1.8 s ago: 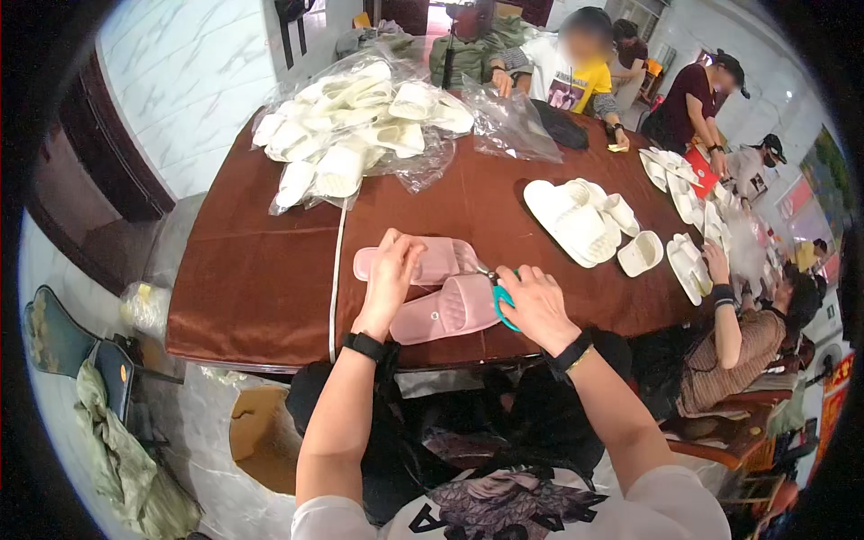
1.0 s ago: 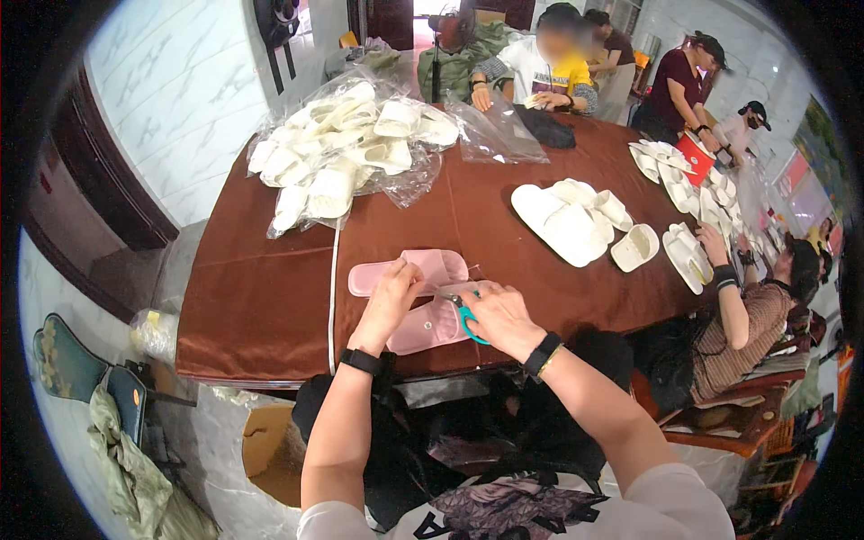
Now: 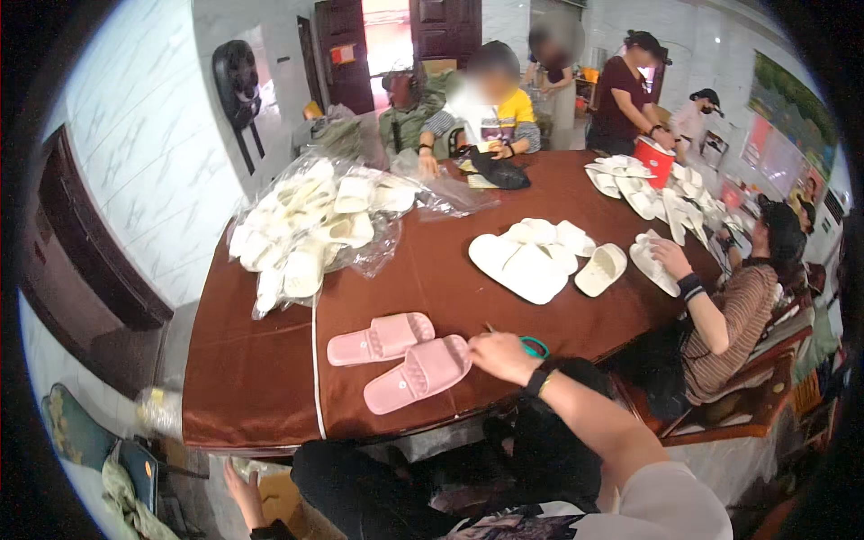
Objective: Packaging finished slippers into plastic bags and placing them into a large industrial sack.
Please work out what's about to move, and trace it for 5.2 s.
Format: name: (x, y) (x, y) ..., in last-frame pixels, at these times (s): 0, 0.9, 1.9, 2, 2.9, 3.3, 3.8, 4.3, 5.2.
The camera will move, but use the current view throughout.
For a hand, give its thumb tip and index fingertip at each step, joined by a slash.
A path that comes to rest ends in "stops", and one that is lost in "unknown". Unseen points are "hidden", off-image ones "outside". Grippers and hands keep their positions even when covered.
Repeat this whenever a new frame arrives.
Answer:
pink slipper: (382, 340) (367, 318) (419, 319) (431, 306) (580, 187) stops
pink slipper: (420, 374) (449, 357) (450, 349) (461, 339) (583, 189) stops
white slipper: hidden hidden hidden hidden (257, 294) (257, 294) (352, 345) (388, 315) (407, 314)
white slipper: hidden hidden hidden hidden (295, 274) (295, 274) (389, 300) (400, 366) (430, 356)
clear plastic bag: hidden hidden hidden hidden (278, 289) (278, 289) (365, 324) (389, 338) (414, 336)
left hand: (256, 475)/(230, 455) (361, 350)/(357, 335) (437, 375)/(431, 357) (442, 382)/(440, 365) (359, 335)/(364, 330) (354, 352)/(353, 343) (334, 340)/(321, 325) (396, 365)/(388, 371) (323, 347)/(330, 351)
right hand: (470, 356)/(480, 353) (487, 376)/(487, 389) (474, 360)/(471, 372) (481, 342)/(482, 356) (346, 275)/(343, 272) (313, 306)/(306, 293) (431, 327)/(424, 316) (502, 328)/(494, 324) (481, 334)/(481, 329)

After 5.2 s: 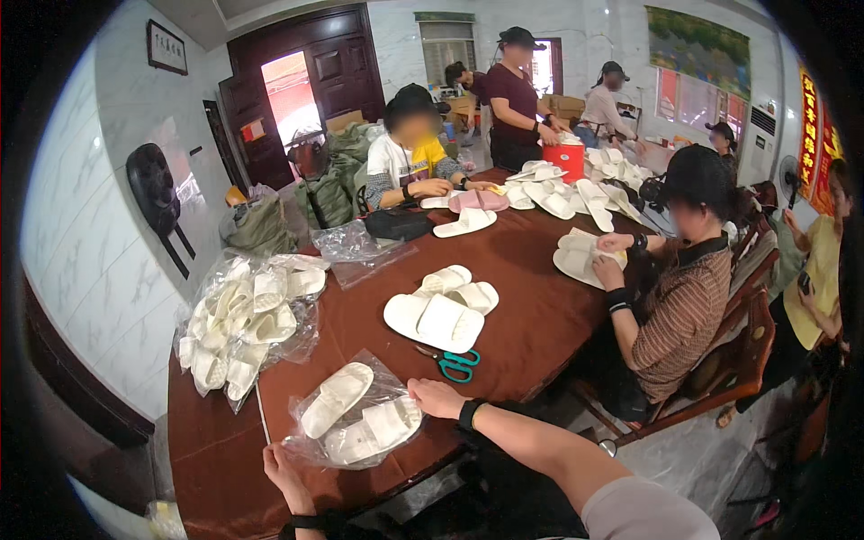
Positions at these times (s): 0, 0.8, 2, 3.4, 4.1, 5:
white slipper: (337, 398) (338, 399) (343, 394) (357, 391) (222, 440) (340, 406)
white slipper: (374, 431) (378, 424) (385, 422) (383, 430) (208, 471) (372, 432)
left hand: (276, 445)/(283, 447) (301, 464)/(309, 464) (322, 455)/(322, 448) (343, 431)/(337, 419) (177, 487)/(177, 473) (367, 436)/(359, 433)
right hand: (417, 397)/(415, 392) (421, 390)/(420, 386) (432, 386)/(427, 373) (432, 390)/(427, 384) (437, 387)/(427, 380) (468, 369)/(463, 352)

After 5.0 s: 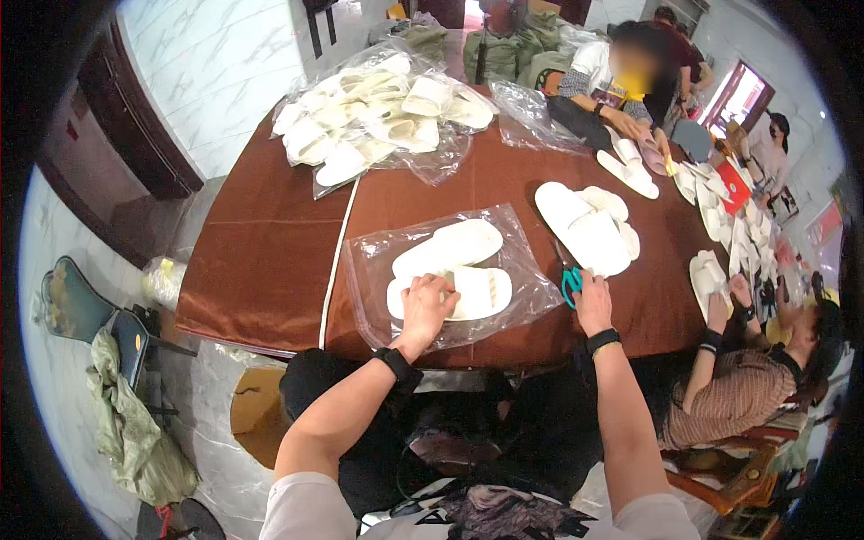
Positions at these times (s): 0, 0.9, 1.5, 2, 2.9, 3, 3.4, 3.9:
teal-handled scissors: (570, 278) (569, 287) (498, 306) (509, 295) (490, 308) (490, 303) (547, 289) (563, 300)
left hand: (456, 296)/(448, 288) (441, 274)/(440, 271) (443, 264)/(439, 261) (444, 290)/(443, 288) (436, 268)/(431, 264) (433, 267)/(427, 263) (364, 249)/(363, 252) (198, 404)/(202, 407)
right hand: (578, 295)/(585, 276) (574, 298)/(577, 274) (512, 328)/(507, 283) (515, 299)/(517, 274) (501, 316)/(496, 286) (502, 311)/(501, 284) (550, 297)/(554, 271) (568, 297)/(570, 282)

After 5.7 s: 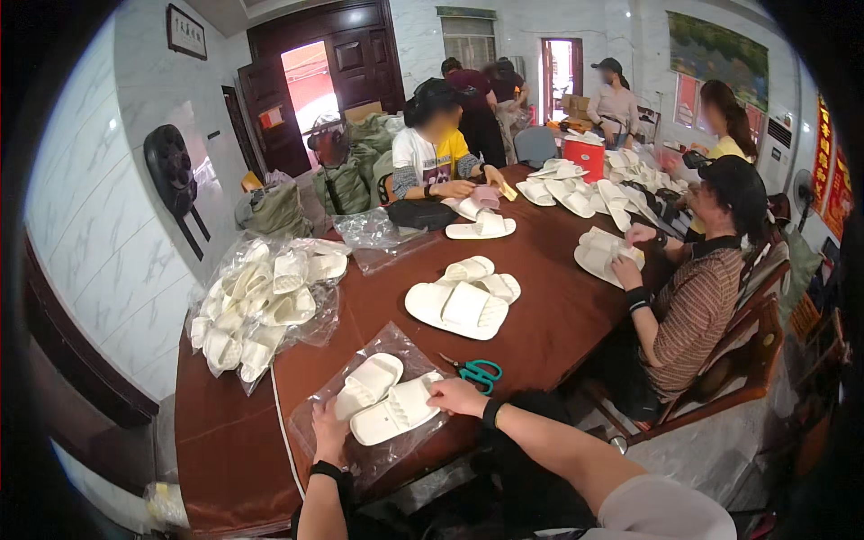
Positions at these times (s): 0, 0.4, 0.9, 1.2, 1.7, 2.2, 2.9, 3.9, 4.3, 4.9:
white slipper: (367, 385) (323, 365) (327, 366) (361, 364) (473, 230) (504, 256) stops
white slipper: (398, 410) (391, 385) (378, 388) (393, 382) (489, 242) (510, 259) stops
clear plastic bag: (374, 408) (374, 408) (374, 408) (374, 408) (376, 404) (372, 407) (367, 408) (372, 428) stops
clear plastic bag: hidden hidden hidden hidden (308, 322) (287, 324) (339, 295) (359, 389) stops
white slipper: hidden hidden hidden hidden hidden (277, 317) (329, 308) (370, 377) (363, 383) (353, 381)
white slipper: hidden hidden hidden hidden hidden (290, 314) (354, 296) (407, 360) (408, 371) (402, 389)
left hand: (346, 418)/(333, 398) (329, 404)/(316, 392) (352, 408)/(336, 394) (399, 418)/(381, 405) (399, 459)/(384, 422) (409, 457)/(394, 417) (407, 448)/(393, 415) (403, 447)/(383, 415) (395, 439)/(374, 413) (312, 422)/(302, 413)
right hand: (428, 403)/(436, 401) (426, 391)/(438, 397) (413, 400)/(420, 408) (417, 390)/(421, 403) (502, 256)/(502, 264) (324, 345)/(317, 333) (362, 237)/(370, 231) (411, 335)/(415, 326) (422, 339)/(427, 337) (436, 368)/(441, 370)

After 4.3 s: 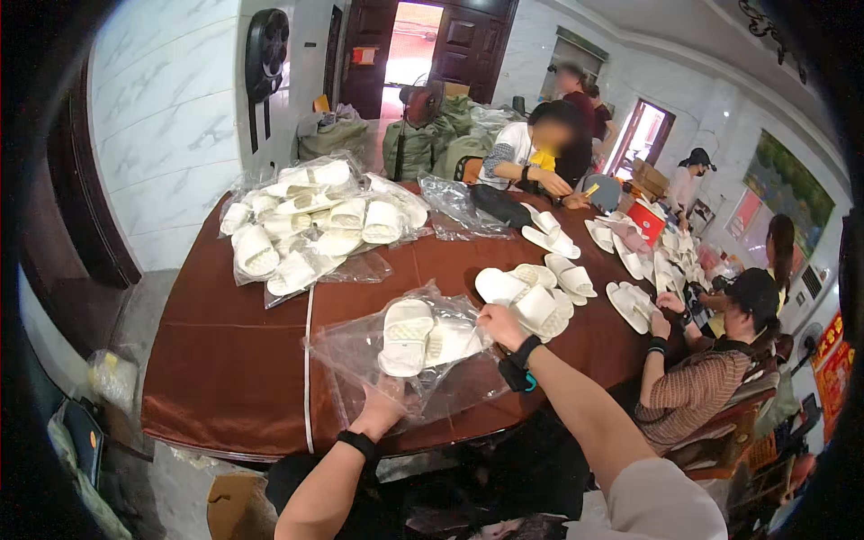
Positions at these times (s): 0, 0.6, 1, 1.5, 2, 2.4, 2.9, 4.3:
white slipper: (452, 342) (445, 356) (437, 355) (438, 356) (443, 357) (443, 361) (439, 360) (428, 373)
left hand: (416, 403)/(404, 370) (356, 357)/(346, 343) (367, 371)/(362, 374) (356, 370)/(354, 371) (389, 362)/(382, 354) (387, 363)/(376, 346) (374, 352)/(361, 342) (352, 372)/(334, 349)
right hand: (479, 317)/(481, 317) (486, 349)/(486, 352) (476, 355)/(477, 352) (475, 359)/(480, 350) (476, 362)/(478, 348) (472, 365)/(474, 352) (473, 364)/(473, 352) (485, 356)/(481, 351)

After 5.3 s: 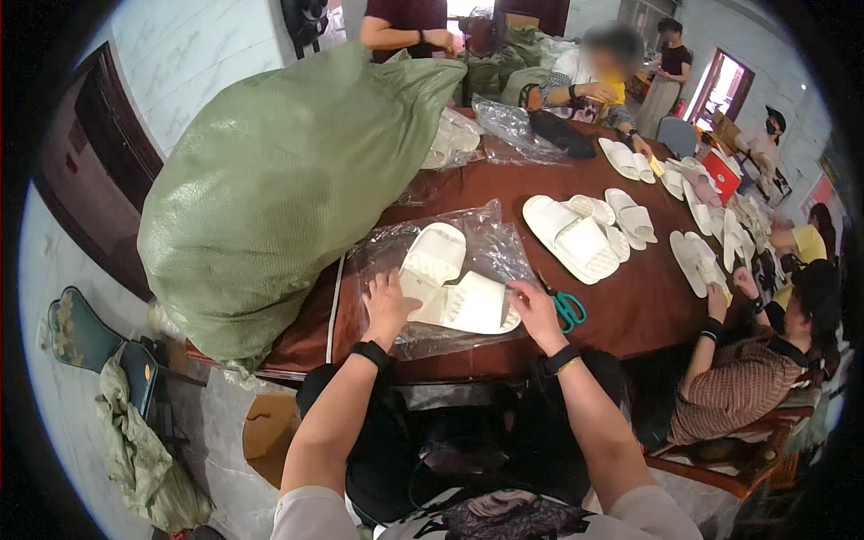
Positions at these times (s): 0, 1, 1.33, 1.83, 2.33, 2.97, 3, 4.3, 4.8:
teal-handled scissors: (566, 308) (554, 309) (559, 307) (473, 331) (503, 297) (570, 314) (570, 314) hidden (565, 315)
white slipper: (431, 263) (409, 277) (409, 277) (407, 277) (421, 272) (418, 275) (418, 275) (441, 249) (614, 189)
white slipper: (470, 304) (461, 313) (461, 313) (461, 313) (461, 313) (461, 313) (461, 313) (456, 290) (611, 210)
left hand: (418, 305)/(395, 271) (437, 296)/(437, 295) (439, 289)/(438, 287) (436, 283)/(433, 280) (427, 274)/(424, 272) (204, 422)/(208, 423) (209, 433)/(213, 435) (328, 283)/(334, 279) (217, 444)/(192, 428)
right hand: (511, 302)/(515, 277) (567, 314)/(567, 306) (566, 319)/(575, 297) (490, 311)/(465, 330) (495, 296)/(499, 287) (572, 305)/(578, 295) (572, 304)/(579, 295) (470, 264)/(470, 261) (624, 194)/(624, 193)

